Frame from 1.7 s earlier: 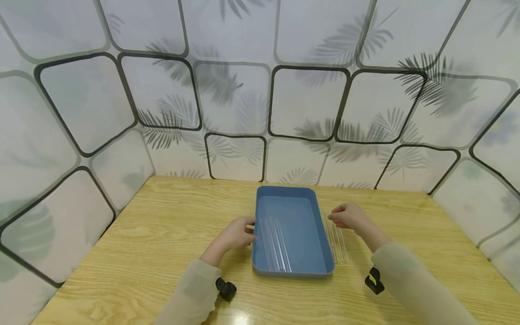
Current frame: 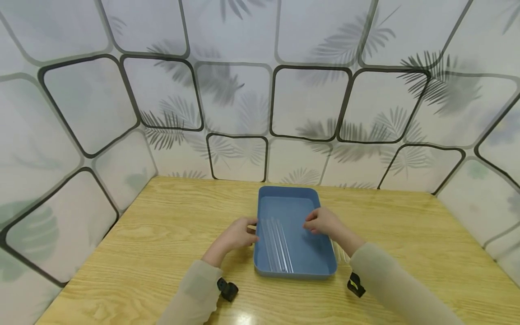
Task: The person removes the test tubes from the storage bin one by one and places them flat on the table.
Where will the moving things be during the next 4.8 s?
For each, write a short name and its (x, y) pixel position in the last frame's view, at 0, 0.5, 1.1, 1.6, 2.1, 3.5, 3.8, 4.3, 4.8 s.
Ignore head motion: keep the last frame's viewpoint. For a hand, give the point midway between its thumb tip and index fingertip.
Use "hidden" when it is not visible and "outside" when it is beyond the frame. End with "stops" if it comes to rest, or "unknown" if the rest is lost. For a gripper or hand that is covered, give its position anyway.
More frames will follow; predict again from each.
right hand: (305, 224) (303, 229) (301, 232) (295, 235) (290, 238) (281, 241) stops

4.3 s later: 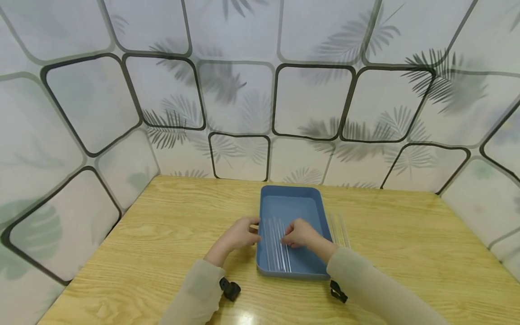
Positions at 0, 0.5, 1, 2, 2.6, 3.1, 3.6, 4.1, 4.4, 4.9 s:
clear glass test tube: (285, 245) (286, 245) (287, 245) (287, 237) (294, 234) (308, 231) (324, 230) (337, 234) (345, 234) (350, 236)
right hand: (283, 240) (284, 241) (284, 239) (285, 230) (292, 225) (306, 221) (322, 221) (334, 223) (341, 225) (349, 227)

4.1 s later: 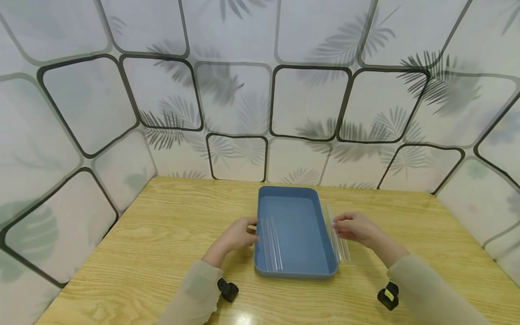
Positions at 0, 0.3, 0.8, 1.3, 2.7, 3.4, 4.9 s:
clear glass test tube: (334, 234) (342, 234) (348, 236) (349, 237) stops
right hand: (331, 223) (339, 225) (346, 227) (348, 229) stops

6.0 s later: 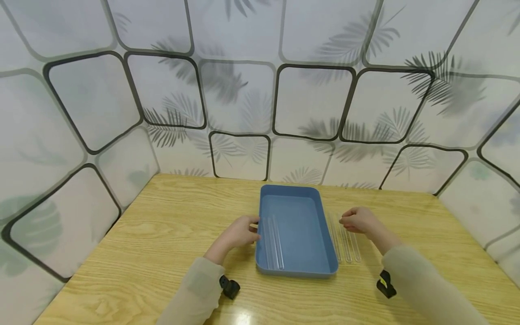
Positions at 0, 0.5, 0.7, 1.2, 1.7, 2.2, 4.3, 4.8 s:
right hand: (340, 219) (331, 218) (329, 218) (320, 216) (307, 222) (300, 230) (276, 239) (277, 241)

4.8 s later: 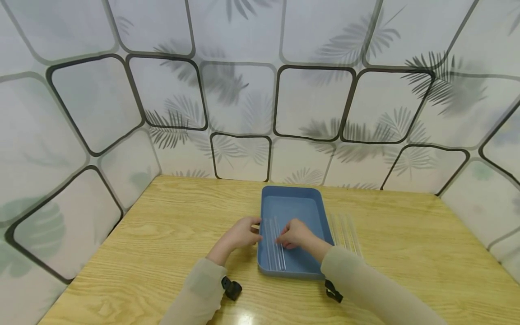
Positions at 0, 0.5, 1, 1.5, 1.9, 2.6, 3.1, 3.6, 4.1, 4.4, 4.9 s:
clear glass test tube: (279, 243) (281, 242) (283, 240) (287, 235) (289, 234) (294, 233) (303, 229) (313, 225) (325, 224) (331, 226) (344, 230)
right hand: (278, 241) (279, 240) (282, 236) (287, 231) (289, 230) (294, 225) (302, 223) (311, 220) (324, 218) (331, 218) (341, 221)

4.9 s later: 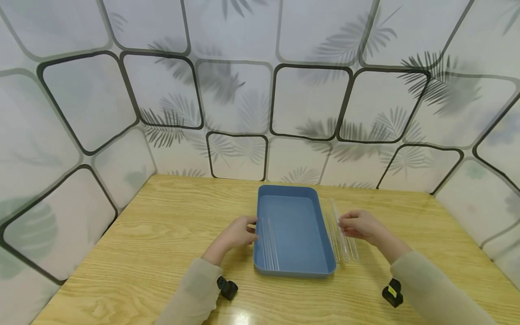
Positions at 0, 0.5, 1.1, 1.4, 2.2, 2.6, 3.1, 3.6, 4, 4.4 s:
clear glass test tube: (340, 229) (350, 231) (358, 233) (359, 236) stops
right hand: (337, 221) (347, 226) (356, 230) (356, 231) (359, 235) stops

